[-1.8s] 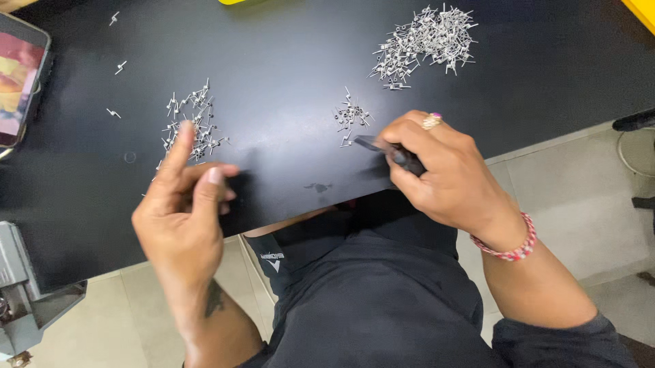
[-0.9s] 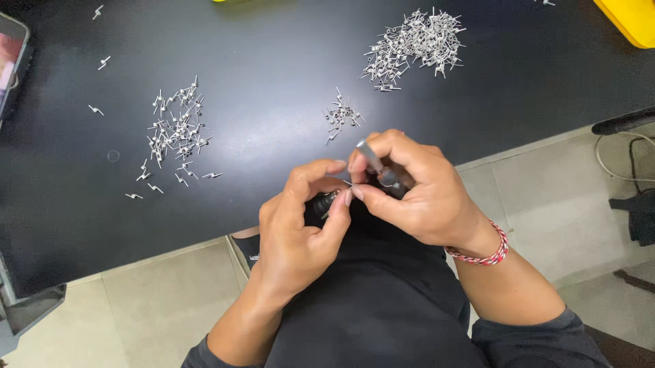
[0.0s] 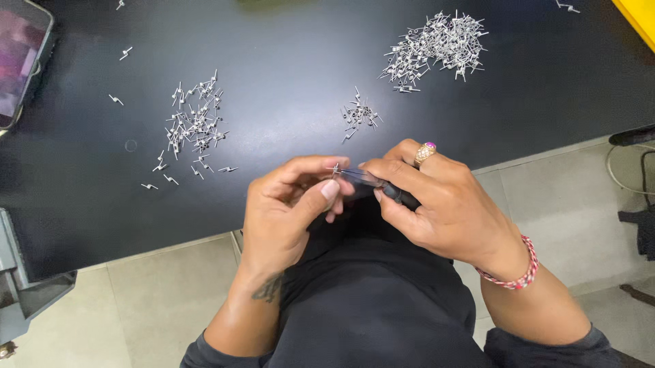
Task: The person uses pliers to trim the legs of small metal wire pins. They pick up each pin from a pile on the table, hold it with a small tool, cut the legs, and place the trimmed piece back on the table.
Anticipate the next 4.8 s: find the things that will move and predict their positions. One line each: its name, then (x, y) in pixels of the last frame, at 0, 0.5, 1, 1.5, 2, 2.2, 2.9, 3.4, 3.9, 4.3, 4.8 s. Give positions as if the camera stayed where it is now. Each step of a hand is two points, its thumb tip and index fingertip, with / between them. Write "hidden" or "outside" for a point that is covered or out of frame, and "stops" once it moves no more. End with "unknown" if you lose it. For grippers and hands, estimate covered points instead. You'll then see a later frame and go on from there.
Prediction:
black-handled pliers: (383, 186) (383, 193) (387, 197) (399, 193) (392, 216) (395, 213) (342, 155) (359, 150) (403, 173) (414, 171) (399, 184)
small tool with black and beige handle: (313, 199) (305, 197) (322, 224) hidden hidden hidden (240, 191) (278, 194) (326, 202) (323, 206) (332, 203)
small metal wire pin: (337, 171) (338, 177) (342, 182) (342, 187) (347, 212) (348, 213) hidden hidden hidden hidden hidden
small metal wire pin: hidden hidden hidden hidden hidden hidden hidden hidden (364, 186) (354, 171) (345, 168)
left hand: (335, 184)/(342, 166) (326, 172)/(330, 178) (338, 195)/(324, 196) (341, 191)/(332, 164) (339, 211)/(339, 211) (327, 215)/(327, 209) (264, 176)/(267, 164) (304, 178)/(306, 161) (358, 191)/(358, 187) (345, 179)/(351, 176) (337, 178)/(340, 174)
right hand: (384, 188)/(364, 172) (380, 199)/(364, 179) (382, 198)/(368, 185) (400, 191)/(382, 172) (393, 210)/(374, 200) (391, 216)/(382, 200) (366, 139)/(339, 145) (359, 149)/(341, 144) (372, 183)/(380, 173) (399, 183)/(386, 160) (395, 181)/(379, 161)

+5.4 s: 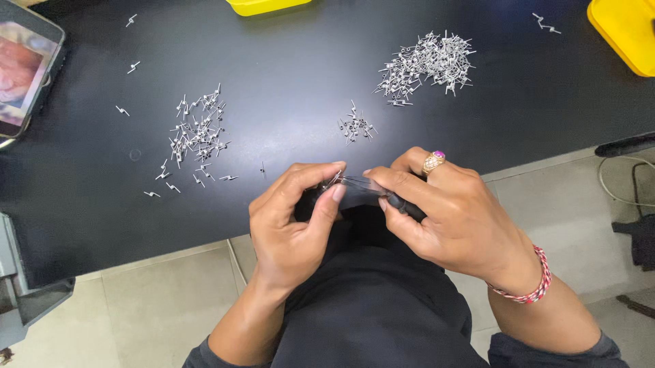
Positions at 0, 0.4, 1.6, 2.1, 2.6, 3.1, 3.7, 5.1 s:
black-handled pliers: (387, 194) (382, 207) (388, 206) (403, 209) (363, 146) (438, 158) (410, 156) (402, 192)
small tool with black and beige handle: (310, 201) (317, 214) hidden hidden (199, 183) (264, 203) (331, 203) (345, 206)
small metal wire pin: (340, 177) (335, 195) (341, 204) (320, 224) hidden hidden hidden hidden
left hand: (337, 185)/(337, 167) (325, 184)/(329, 193) (336, 207)/(332, 200) (314, 222)/(312, 220) (219, 158)/(209, 155) (297, 190)/(286, 177) (339, 205)/(351, 181) (351, 183)/(351, 180)
right hand: (386, 195)/(371, 179) (377, 210)/(361, 198) (387, 202)/(369, 185) (402, 210)/(389, 198) (377, 151)/(369, 145) (438, 157)/(431, 152) (410, 154)/(401, 152) (404, 190)/(384, 178)

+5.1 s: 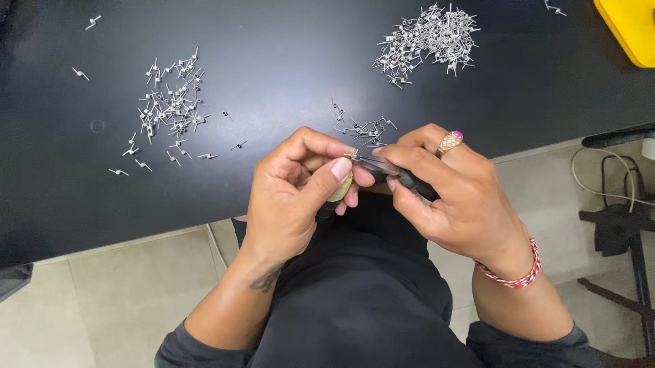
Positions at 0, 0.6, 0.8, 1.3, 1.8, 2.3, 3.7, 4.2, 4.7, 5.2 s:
black-handled pliers: (399, 175) (395, 182) (390, 191) (395, 198) (401, 191) (391, 218) (438, 164) (419, 180) (397, 180) (395, 183)
small tool with black and beige handle: (339, 189) (313, 182) (322, 195) (324, 224) hidden hidden (339, 191) (341, 195) (338, 194) (317, 186)
small metal wire pin: (354, 155) (348, 159) (344, 174) (348, 182) (336, 185) (343, 213) hidden hidden hidden hidden
small metal wire pin: hidden hidden hidden hidden hidden hidden (388, 176) (358, 162) (352, 160) (348, 158)
left hand: (346, 163)/(346, 161) (346, 166)/(339, 157) (336, 165)/(338, 174) (344, 198)/(332, 196) (338, 189)/(333, 164) (340, 213)/(335, 210) (375, 184)/(378, 175) (351, 170)/(353, 166) (346, 169)/(344, 167) (348, 167)/(347, 148)
right hand: (400, 173)/(380, 159) (399, 181)/(383, 165) (398, 191)/(378, 180) (396, 193)/(379, 187) (401, 190)/(385, 171) (393, 209)/(374, 198) (396, 171)/(412, 162) (398, 180)/(401, 166) (401, 176)/(383, 162) (398, 191)/(381, 167)

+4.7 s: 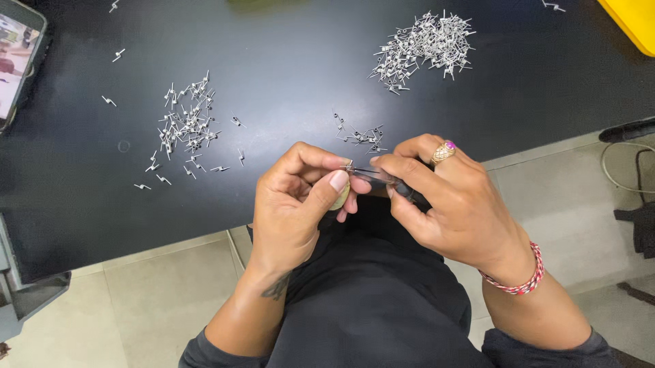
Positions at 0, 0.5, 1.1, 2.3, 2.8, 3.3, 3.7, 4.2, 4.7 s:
black-handled pliers: (395, 183) (393, 186) (387, 201) (398, 201) (390, 226) (428, 153) (375, 161) (415, 183) (396, 188)
small tool with black and beige handle: (337, 198) (317, 192) (306, 196) hidden hidden (207, 183) (272, 190) (342, 208) (324, 206)
small metal wire pin: (349, 166) (347, 165) (340, 184) (340, 194) (344, 231) hidden hidden hidden hidden
small metal wire pin: hidden hidden hidden hidden hidden hidden hidden (374, 192) (335, 174)
left hand: (343, 174)/(342, 173) (346, 172)/(344, 155) (332, 176)/(335, 184) (340, 202)/(335, 190) (338, 231)/(336, 227) (205, 145)/(193, 138) (281, 182)/(281, 167) (368, 201)/(361, 180) (327, 180)/(331, 178)
right hand: (398, 180)/(380, 166) (397, 194)/(379, 171) (388, 210)/(372, 190) (404, 196)/(385, 183) (396, 219)/(375, 208) (426, 153)/(419, 150) (392, 153)/(375, 153) (381, 193)/(394, 179) (394, 184)/(376, 171)

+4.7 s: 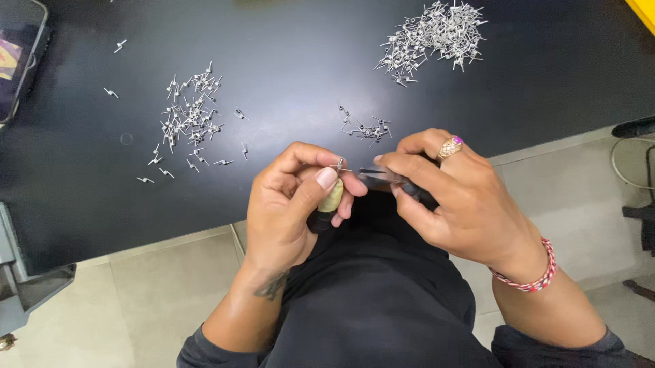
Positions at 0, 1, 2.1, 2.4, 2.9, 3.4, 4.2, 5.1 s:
black-handled pliers: (402, 182) (389, 189) (410, 189) (410, 131) (378, 121) (422, 149) (410, 175) (389, 185)
small tool with black and beige handle: (329, 199) (309, 193) (315, 199) (185, 183) (304, 188) (335, 185) (330, 188) (313, 185)
small metal wire pin: (340, 167) (345, 173) (330, 177) hidden hidden hidden hidden hidden
small metal wire pin: hidden hidden hidden hidden hidden (375, 157) (341, 156) (340, 163)
left hand: (332, 173)/(336, 171) (338, 175)/(336, 175) (317, 182)/(321, 176) (205, 157)/(188, 111) (328, 174)/(341, 150) (362, 173)/(360, 141) (334, 162)/(335, 160) (346, 177)/(329, 157)
right hand: (401, 178)/(382, 164) (398, 190)/(381, 177) (408, 184)/(397, 179) (417, 134)/(402, 129) (390, 124)/(377, 116) (384, 154)/(399, 145) (404, 176)/(391, 159) (391, 188)/(376, 170)

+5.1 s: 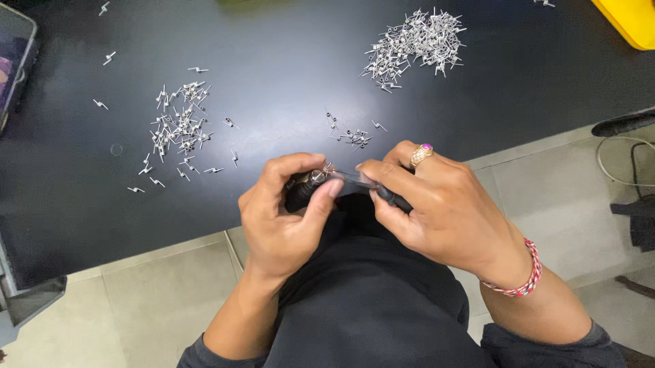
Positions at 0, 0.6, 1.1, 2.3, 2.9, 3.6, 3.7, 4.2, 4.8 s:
black-handled pliers: (377, 188) (377, 189) (383, 195) (420, 181) (374, 126) (404, 165) (403, 166) (393, 177) (383, 181)
small tool with black and beige handle: (303, 190) (306, 203) (320, 206) (231, 215) (271, 183) (328, 199) (328, 198) (319, 196) (311, 190)
small metal wire pin: (329, 169) (331, 173) (332, 183) (261, 205) hidden hidden hidden hidden hidden
small metal wire pin: hidden hidden hidden hidden hidden (366, 179) (366, 180) (330, 162) (333, 166)
left hand: (334, 182)/(317, 162) (329, 184)/(323, 177) (324, 189)/(326, 185) (254, 202)/(242, 196) (286, 182)/(286, 160) (358, 184)/(358, 181) (358, 184)/(356, 177) (323, 170)/(324, 168) (335, 179)/(337, 159)
right hand: (378, 191)/(364, 174) (379, 191)/(367, 177) (383, 194)/(368, 181) (409, 180)/(405, 175) (395, 130)/(374, 122) (372, 173)/(382, 161) (374, 174)/(381, 167) (393, 175)/(370, 160) (388, 181)/(370, 168)

